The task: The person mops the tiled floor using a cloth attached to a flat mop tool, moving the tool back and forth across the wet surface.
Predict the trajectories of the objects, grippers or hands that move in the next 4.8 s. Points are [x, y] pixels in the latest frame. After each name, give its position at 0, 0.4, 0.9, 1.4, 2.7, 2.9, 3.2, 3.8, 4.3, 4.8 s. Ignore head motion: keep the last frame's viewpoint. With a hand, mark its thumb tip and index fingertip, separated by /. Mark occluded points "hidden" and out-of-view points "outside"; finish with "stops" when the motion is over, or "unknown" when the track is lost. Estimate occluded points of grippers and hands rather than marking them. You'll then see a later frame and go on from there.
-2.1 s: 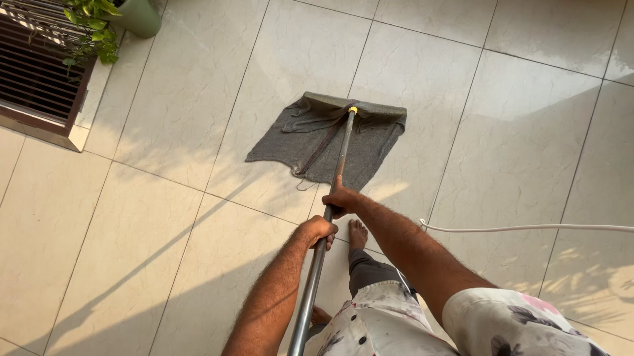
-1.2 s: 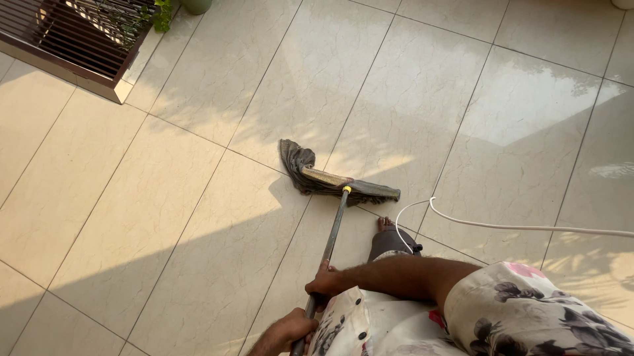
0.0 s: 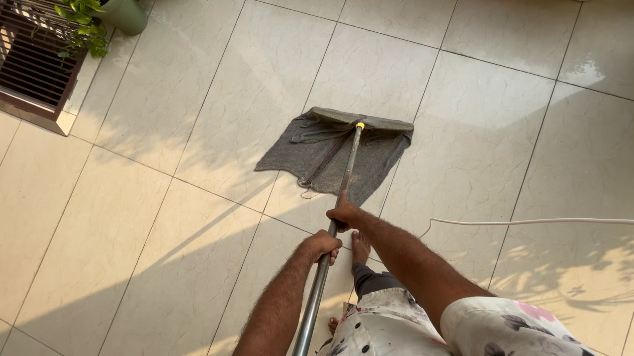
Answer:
flat mop with metal handle and gray cloth: [360, 128] [359, 174] [346, 212] [347, 162] [348, 211] [350, 221] [343, 191] [361, 136] [375, 158] [358, 225]
left hand: [339, 246]/[338, 249] [333, 310]/[329, 313] outside [322, 272]/[321, 274] outside outside [308, 317]/[306, 322] [336, 250]/[334, 252] [337, 284]/[333, 290] outside
right hand: [329, 216]/[350, 192] [322, 273]/[345, 247] [308, 323]/[320, 298] [314, 241]/[334, 219] [309, 320]/[341, 291] [309, 329]/[311, 306] [304, 279]/[327, 256] [331, 219]/[354, 199] [336, 248]/[363, 229] [320, 331]/[347, 304]

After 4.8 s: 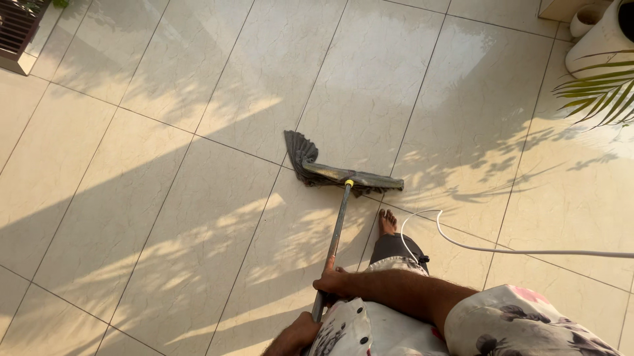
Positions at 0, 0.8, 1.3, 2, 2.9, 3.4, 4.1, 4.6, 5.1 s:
flat mop with metal handle and gray cloth: [349, 184] [352, 126] [366, 86] [349, 175] [354, 129] [380, 89] [373, 169] [374, 160] [384, 107]
left hand: [326, 324]/[309, 328] [317, 230]/[315, 233] [346, 199]/[343, 204] [313, 313]/[309, 315] [314, 240]/[309, 241] [350, 200]/[346, 205] [321, 302]/[310, 303] [340, 278]/[339, 284] [355, 205]/[352, 212]
right hand: [318, 285]/[340, 260] [314, 200]/[338, 182] [339, 170]/[360, 151] [311, 271]/[340, 252] [313, 203]/[336, 190] [348, 170]/[372, 155] [321, 261]/[351, 242] [334, 244]/[361, 225] [350, 179]/[375, 165]

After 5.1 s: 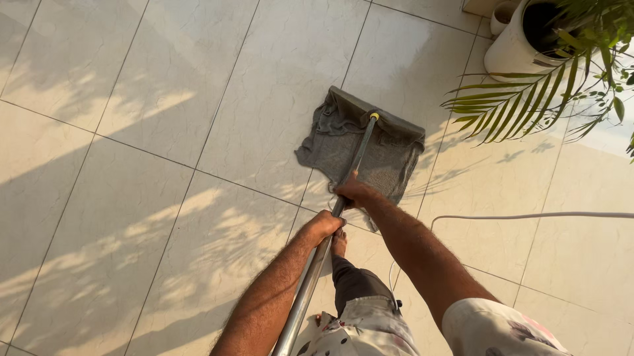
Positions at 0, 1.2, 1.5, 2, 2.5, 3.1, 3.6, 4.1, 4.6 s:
flat mop with metal handle and gray cloth: [374, 118] [322, 190] [333, 161] [339, 105] [321, 139] [302, 181] [306, 121] [307, 107] [265, 169]
left hand: [344, 223]/[342, 231] [290, 325]/[285, 332] [306, 284]/[300, 295] [317, 222]/[312, 235] [290, 272]/[285, 280] [281, 312]/[275, 319] [286, 244]/[282, 255] [278, 228]/[274, 240] [225, 314]/[215, 318]
right hand: [336, 191]/[359, 174] [283, 283]/[307, 255] [291, 247]/[317, 218] [309, 192]/[332, 169] [283, 234]/[308, 210] [269, 277]/[292, 245] [275, 212]/[298, 187] [271, 195]/[297, 172] [219, 273]/[250, 244]

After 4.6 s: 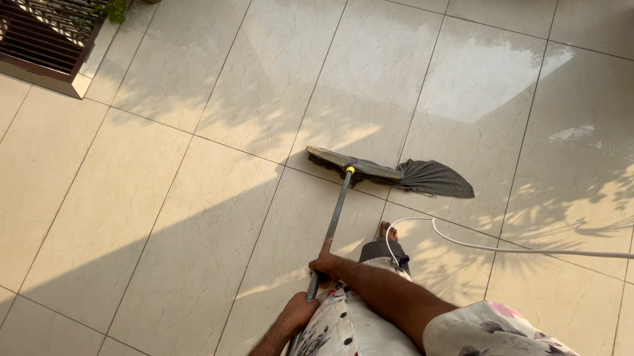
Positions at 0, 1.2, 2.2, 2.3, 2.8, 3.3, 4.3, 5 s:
flat mop with metal handle and gray cloth: [350, 171] [367, 85] [317, 165] [305, 161] [312, 107] [325, 62] [271, 136] [310, 43]
left hand: [318, 300]/[309, 305] [340, 182]/[336, 192] [277, 283]/[270, 288] [272, 280]/[264, 285] [277, 213]/[272, 220] [297, 156]/[293, 164] [235, 254]/[231, 260] [289, 141]/[287, 148]
right hand: [310, 265]/[335, 243] [331, 158]/[354, 144] [272, 253]/[300, 239] [266, 254]/[295, 232] [278, 194]/[302, 178] [296, 134]/[321, 124] [232, 230]/[262, 209] [288, 123]/[310, 108]

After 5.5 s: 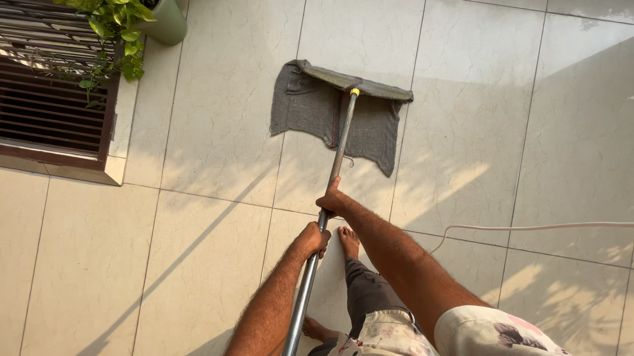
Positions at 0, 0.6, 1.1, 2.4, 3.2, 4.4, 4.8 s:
flat mop with metal handle and gray cloth: [355, 93] [290, 192] [266, 158] [250, 168] [210, 121] [200, 157] [197, 197]
left hand: [327, 234]/[325, 239] [278, 345]/[272, 349] [252, 303]/[246, 308] [227, 317]/[228, 319] [208, 257]/[209, 264] [184, 306]/[185, 312] outside
right hand: [319, 202]/[344, 178] [268, 310]/[293, 274] [245, 267]/[275, 238] [226, 281]/[255, 251] [203, 224]/[228, 196] [188, 268]/[218, 237] [181, 314]/[213, 278]

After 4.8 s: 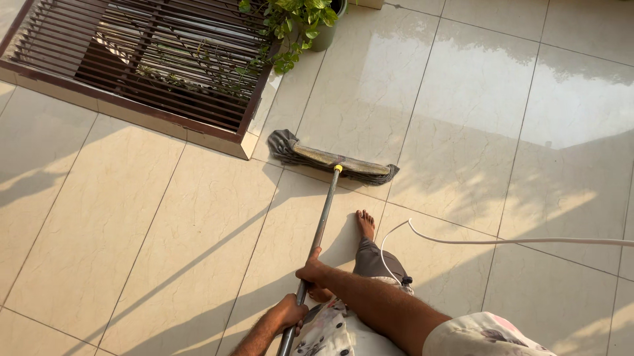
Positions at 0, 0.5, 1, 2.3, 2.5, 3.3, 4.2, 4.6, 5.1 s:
flat mop with metal handle and gray cloth: [338, 169] [350, 138] [411, 90] [412, 180] [454, 156] [496, 163] [509, 209] [569, 156] [593, 145]
left hand: [304, 309]/[300, 309] [311, 270]/[311, 273] [382, 204]/[380, 208] [392, 331]/[387, 334] [427, 310]/[424, 313] [486, 319]/[484, 323] outside [545, 310]/[539, 312] [575, 298]/[574, 303]
right hand: [299, 274]/[326, 249] [307, 238]/[333, 216] [372, 176]/[390, 160] [372, 279]/[393, 252] [400, 259]/[420, 234] [452, 269]/[466, 242] [464, 315]/[482, 284] [504, 256]/[524, 232] [526, 245]/[545, 219]

